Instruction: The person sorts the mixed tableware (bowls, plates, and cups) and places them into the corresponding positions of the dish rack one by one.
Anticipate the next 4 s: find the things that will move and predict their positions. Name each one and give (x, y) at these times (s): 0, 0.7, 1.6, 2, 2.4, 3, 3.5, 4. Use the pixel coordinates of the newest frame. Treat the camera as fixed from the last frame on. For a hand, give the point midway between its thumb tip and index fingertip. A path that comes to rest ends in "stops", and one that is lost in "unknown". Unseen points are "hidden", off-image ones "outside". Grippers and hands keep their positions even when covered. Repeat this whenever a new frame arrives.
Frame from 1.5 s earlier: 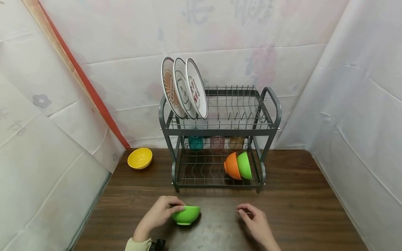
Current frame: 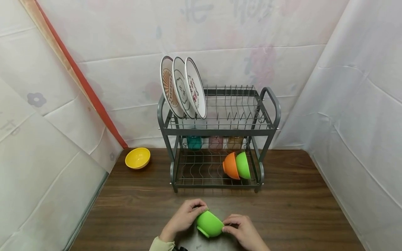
green plastic bowl: (210, 224) (214, 211) (215, 171) (217, 165) (217, 164) (220, 165) stops
left hand: (202, 210) (189, 195) (178, 200) (186, 205) (190, 205) (191, 206) (185, 203) (162, 193)
right hand: (216, 228) (221, 222) (216, 182) (216, 175) (216, 172) (220, 170) (223, 176) (226, 190)

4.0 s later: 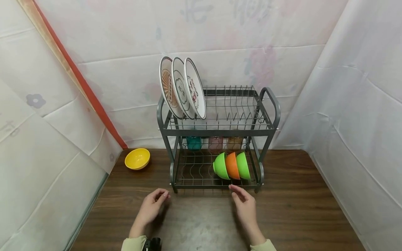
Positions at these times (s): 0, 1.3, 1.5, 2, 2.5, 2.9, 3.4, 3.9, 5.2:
yellow plastic bowl: (138, 159) (138, 158) (139, 160) (143, 170) (156, 194) (168, 205) (199, 222) (204, 227) (206, 174)
left hand: (162, 194) (138, 168) (138, 170) (140, 178) (147, 192) (162, 201) (190, 216) (197, 215) (191, 200)
right hand: (226, 190) (238, 207) (241, 205) (249, 202) (249, 202) (245, 201) (219, 213) (210, 230) (207, 185)

